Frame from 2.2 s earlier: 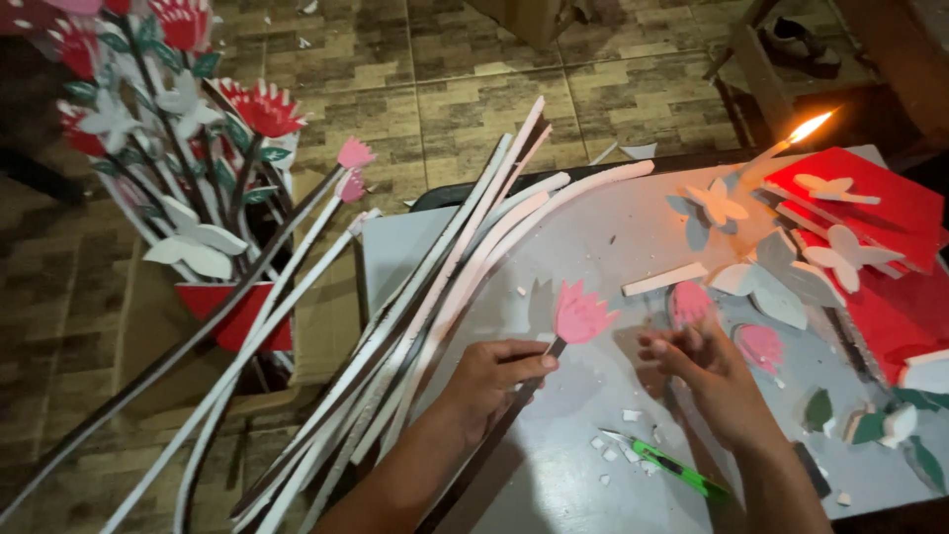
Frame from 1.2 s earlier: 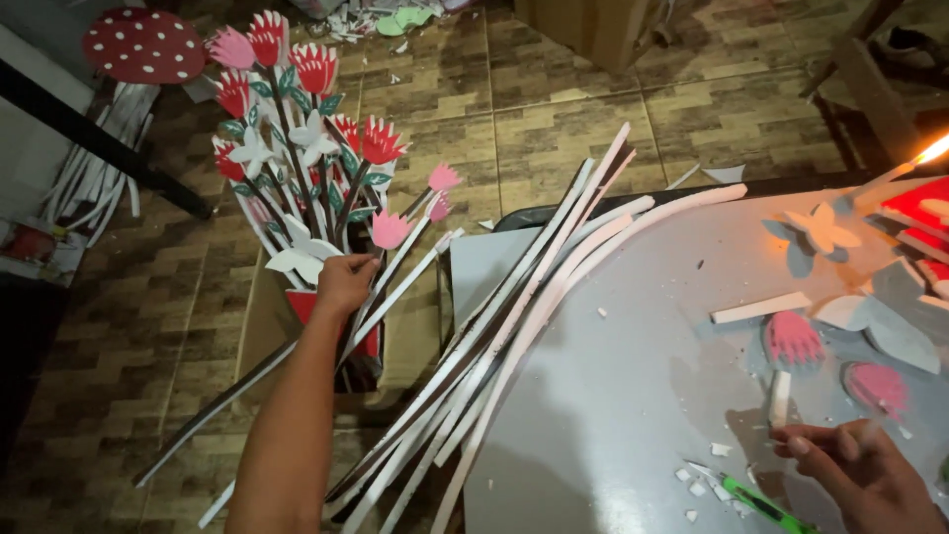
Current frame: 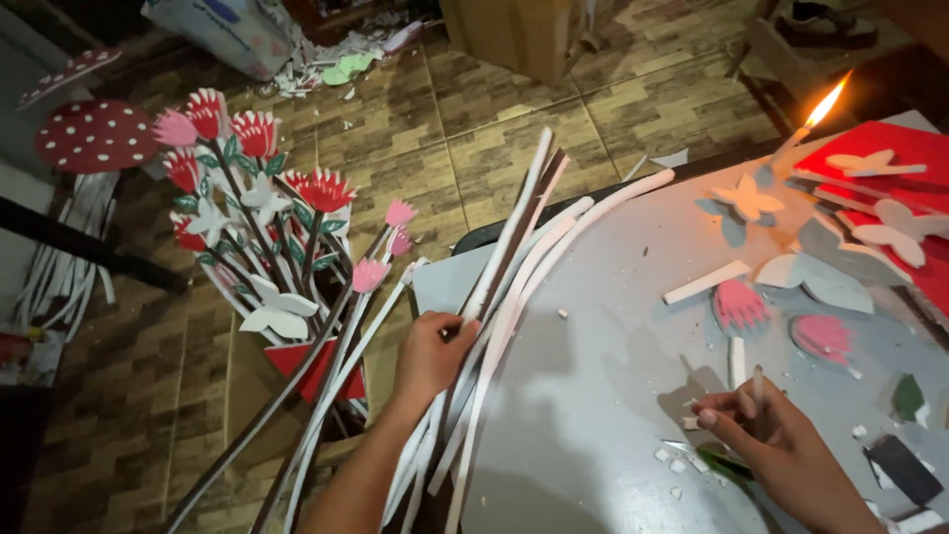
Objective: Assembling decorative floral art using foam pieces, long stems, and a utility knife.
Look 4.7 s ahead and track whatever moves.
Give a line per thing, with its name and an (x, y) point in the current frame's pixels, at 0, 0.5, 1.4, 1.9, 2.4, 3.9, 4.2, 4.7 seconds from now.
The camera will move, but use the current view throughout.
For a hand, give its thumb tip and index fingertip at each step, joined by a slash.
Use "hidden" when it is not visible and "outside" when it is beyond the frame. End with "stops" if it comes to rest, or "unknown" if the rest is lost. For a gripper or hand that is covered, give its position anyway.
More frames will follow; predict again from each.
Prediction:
bunch of long white and brown foam strips: (477, 319) (486, 333) (475, 341) (496, 336) (487, 331) (460, 340) (461, 347) (464, 354)
curved brown and white foam strip: hidden hidden hidden (506, 321) (504, 331) (700, 408) (636, 421) (555, 433)
thin pale stick: (758, 386) (750, 396) (619, 351) (668, 347) (591, 385) hidden (662, 394) (570, 393)
left hand: (474, 328)/(464, 333) (458, 328)/(454, 330) (521, 370)/(484, 329) (524, 362)/(515, 358) (547, 339)/(532, 326) (513, 332)/(507, 302) (515, 335)/(509, 305) (510, 458)/(514, 442)
right hand: (714, 423)/(750, 427) (708, 429)/(731, 435) (579, 388)/(607, 380) (662, 364)/(640, 351) (554, 416)/(584, 419) (850, 402)/(816, 347) (690, 401)/(666, 373) (593, 403)/(576, 386)

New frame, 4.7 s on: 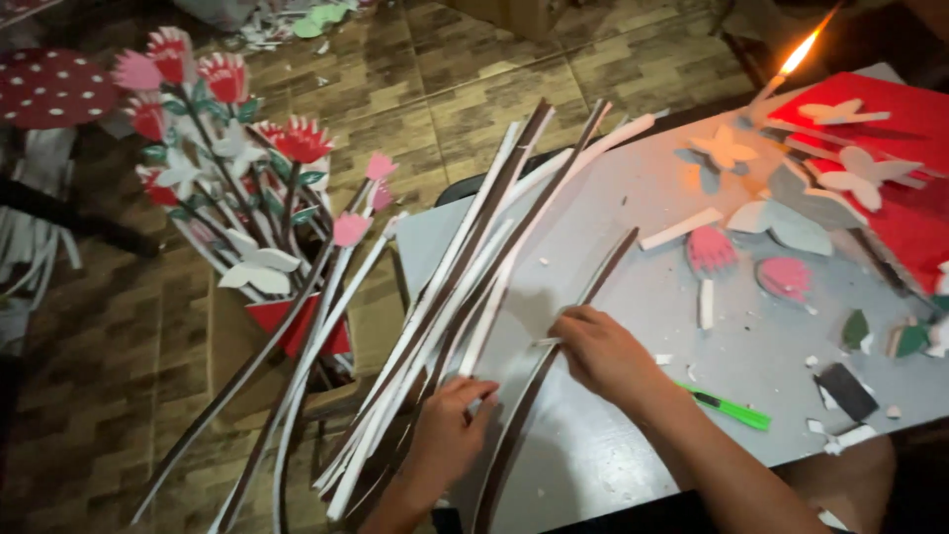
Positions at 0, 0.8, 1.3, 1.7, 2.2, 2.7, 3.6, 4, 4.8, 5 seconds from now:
bunch of long white and brown foam strips: (452, 304) (452, 304) (452, 304) (452, 304) (452, 304) (452, 304) (452, 304) (452, 304) (495, 297) (495, 298)
curved brown and white foam strip: (534, 378) (534, 372) (550, 383) (545, 387) (503, 389) (527, 388) (464, 431) (524, 380) stops
green utility knife: (722, 406) (722, 406) (722, 406) (722, 406) (722, 406) (704, 397) (653, 349) (642, 364) (603, 261) (583, 230)
thin pale stick: (549, 341) (704, 283) (732, 298) (701, 286) (699, 335) (727, 353) stops
left hand: (492, 402)/(496, 388) (554, 366)/(538, 343) (542, 386)/(538, 371) (546, 393)/(535, 367) (594, 328)/(594, 321) (597, 334)/(598, 321) (592, 343)/(595, 325) (576, 242)/(562, 225) (499, 254)/(470, 241) (504, 279)/(470, 247)
right hand: (570, 350)/(554, 335) (708, 300)/(705, 305) (727, 322)/(720, 304) (701, 318)/(690, 286) (706, 363)/(708, 346) (705, 432)/(704, 401) (660, 384)/(652, 353) (642, 397)/(641, 370) (575, 291)/(601, 295) (559, 260)/(584, 256)

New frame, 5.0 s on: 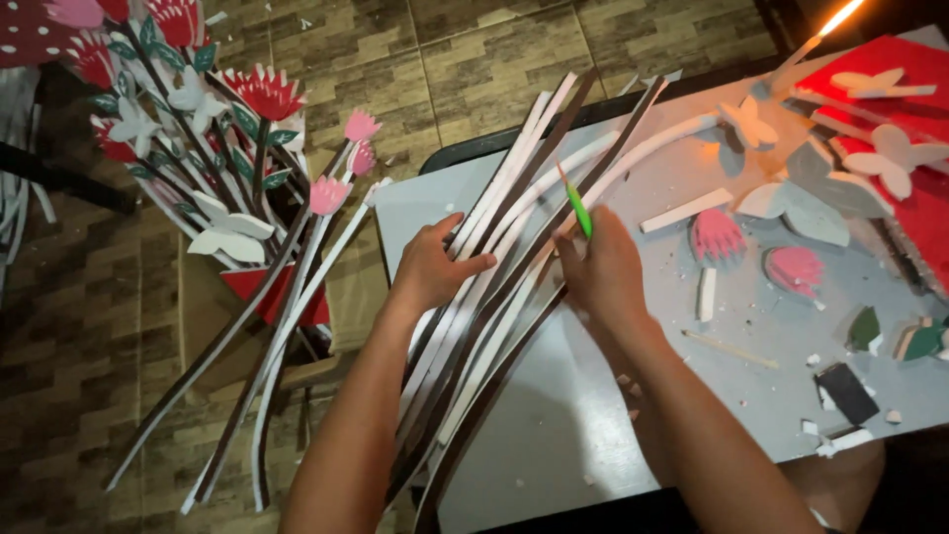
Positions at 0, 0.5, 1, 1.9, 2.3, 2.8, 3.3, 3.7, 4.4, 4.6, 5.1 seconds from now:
bunch of long white and brown foam strips: (477, 282) (464, 290) (452, 293) (444, 296) (448, 297) (461, 303) (474, 308) (485, 310) (437, 283) (438, 275) (430, 272)
curved brown and white foam strip: (492, 375) (492, 375) (492, 375) (492, 375) (492, 375) (492, 375) (492, 375) (492, 375) (443, 376) (437, 379) (428, 375)
kinked brown and white foam strip: (482, 240) (461, 272) (461, 272) (473, 285) (475, 264) (456, 260) (480, 252) (589, 305) (598, 287) (553, 315) (544, 331)
green utility knife: (578, 211) (571, 195) (511, 200) (534, 129) (577, 113) (612, 90) (655, 63) outside (778, 116) (668, 184) (623, 201)
left hand: (492, 258)/(458, 219) (450, 256)/(444, 236) (449, 244)/(455, 229) (443, 241)/(457, 229) (435, 240)/(438, 224) (447, 249)/(441, 229) (464, 261)/(455, 231) (567, 337)/(520, 236) (486, 261)/(459, 215) (493, 258)/(460, 209) (493, 246)/(457, 202)
right hand: (554, 239)/(582, 235) (557, 240)/(580, 223) (523, 236)/(527, 213) (514, 175)/(541, 162) (521, 147)/(561, 134) (525, 113)/(576, 121) (558, 75)/(609, 96) outside (668, 131)/(716, 158) (605, 197)/(639, 212) (577, 240)/(606, 238)

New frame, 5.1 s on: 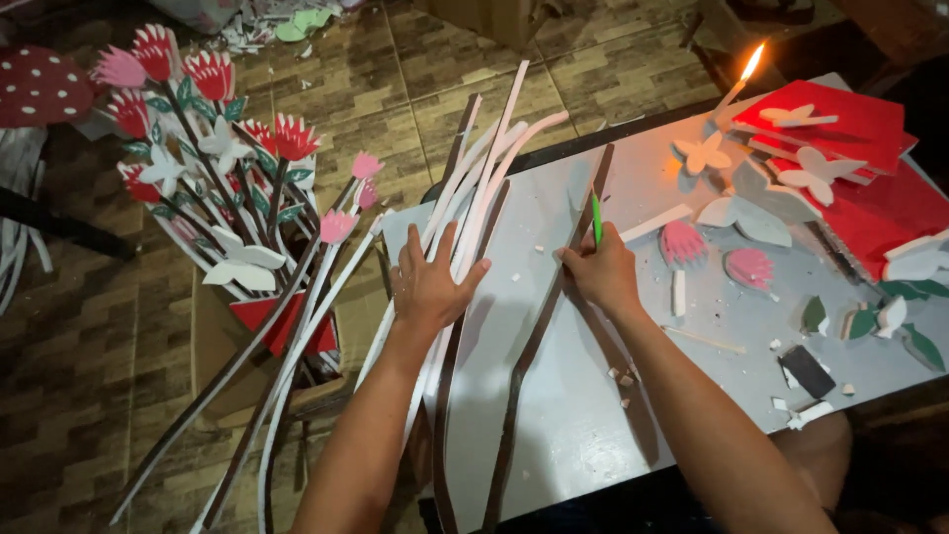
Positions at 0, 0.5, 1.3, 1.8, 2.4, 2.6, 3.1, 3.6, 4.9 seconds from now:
bunch of long white and brown foam strips: (442, 267) (427, 267) (429, 296) stops
kinked brown and white foam strip: (537, 334) (536, 336) (536, 337) (537, 340) (448, 211) (472, 239) (596, 212) (567, 211) (572, 260)
green utility knife: (596, 220) (597, 209) (654, 206) (637, 225) (739, 297) (882, 405) (658, 421) (611, 373) (630, 347)
left hand: (487, 258)/(452, 224) (490, 254)/(465, 214) (544, 348)/(531, 320) (544, 352)/(532, 324) (475, 231)/(488, 210) (478, 247)/(500, 240) (592, 224)/(595, 227) (579, 244)/(599, 232) (593, 259)/(598, 245)
right hand: (559, 255)/(584, 252) (558, 249)/(587, 243) (624, 232)/(650, 239) (624, 238)/(634, 257) (725, 297)/(729, 311) (849, 406)/(849, 379) (608, 445)/(628, 425) (571, 403)/(605, 405) (631, 372)/(633, 347)

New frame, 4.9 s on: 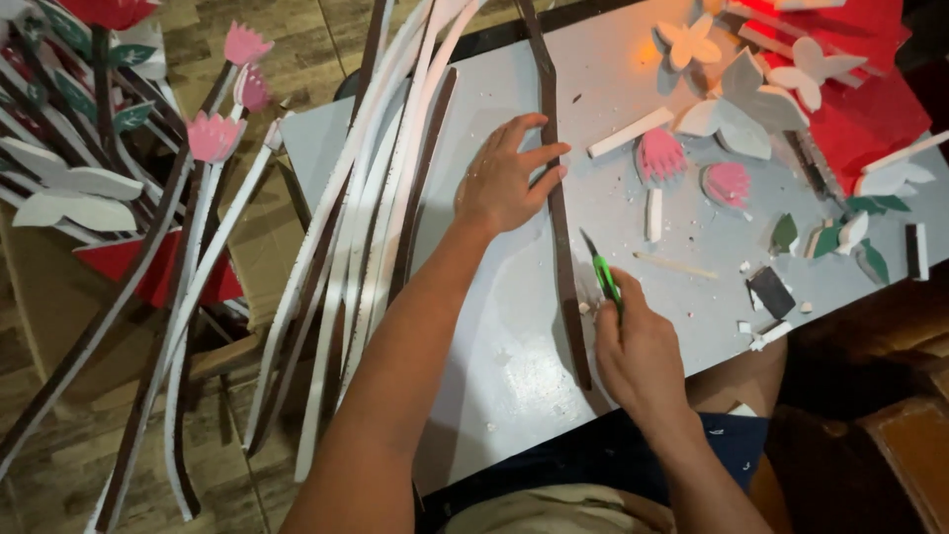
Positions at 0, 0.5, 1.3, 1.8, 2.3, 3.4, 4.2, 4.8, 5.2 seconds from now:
green utility knife: (605, 279) (576, 278) (569, 270) (566, 264) (566, 266) (568, 287) (573, 308) (578, 329) (589, 370)
left hand: (560, 169)/(566, 151) (560, 172)/(565, 153) (563, 181)/(560, 152) (569, 193)/(559, 154) (568, 193)/(559, 156) (572, 212)/(558, 154) stops
right hand: (606, 308)/(607, 276) (578, 309)/(585, 268) (572, 302)/(579, 261) (572, 298)/(577, 260) (573, 299)/(578, 265) (576, 322)/(581, 288) (582, 345)/(587, 310) (587, 367)/(594, 328) (597, 413)/(605, 369)

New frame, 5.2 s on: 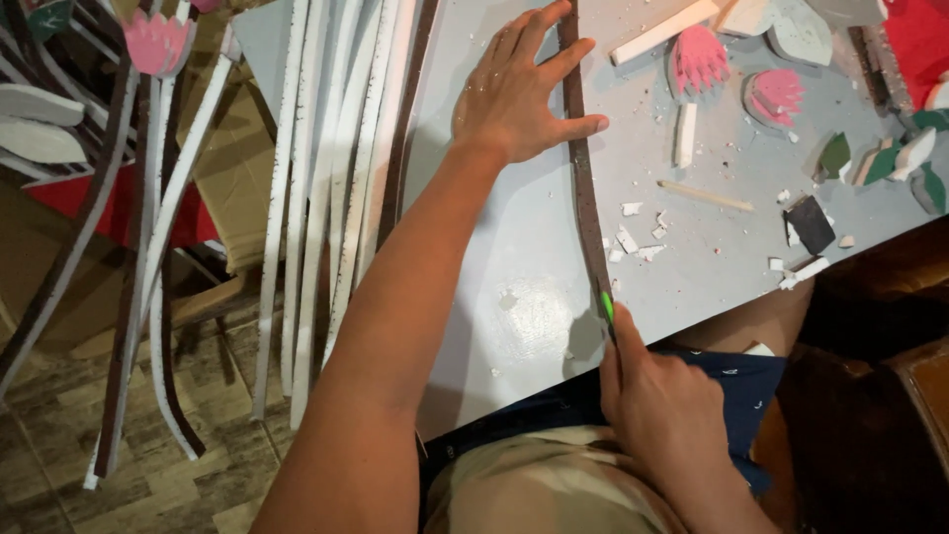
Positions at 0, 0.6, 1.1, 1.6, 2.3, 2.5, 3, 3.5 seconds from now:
green utility knife: (608, 307) (663, 312) (590, 223) (560, 257) (575, 249) (568, 267) (790, 318) (695, 297)
pointed foam sliver: hidden hidden hidden (576, 205) (579, 211) (553, 233) (730, 269) (706, 234)
left hand: (598, 124)/(584, 45) (598, 118)/(588, 36) (595, 105)/(584, 40) (599, 112)/(584, 43) (594, 115)/(583, 48) (594, 115)/(582, 48) (593, 111)/(587, 47) (574, 84)/(582, 41)
right hand: (614, 352)/(626, 306) (660, 343)/(661, 304) (573, 240)/(593, 236) (570, 259)/(571, 245) (573, 263)/(582, 245) (570, 282)/(578, 260) (743, 312)/(749, 296) (662, 292)/(669, 273)

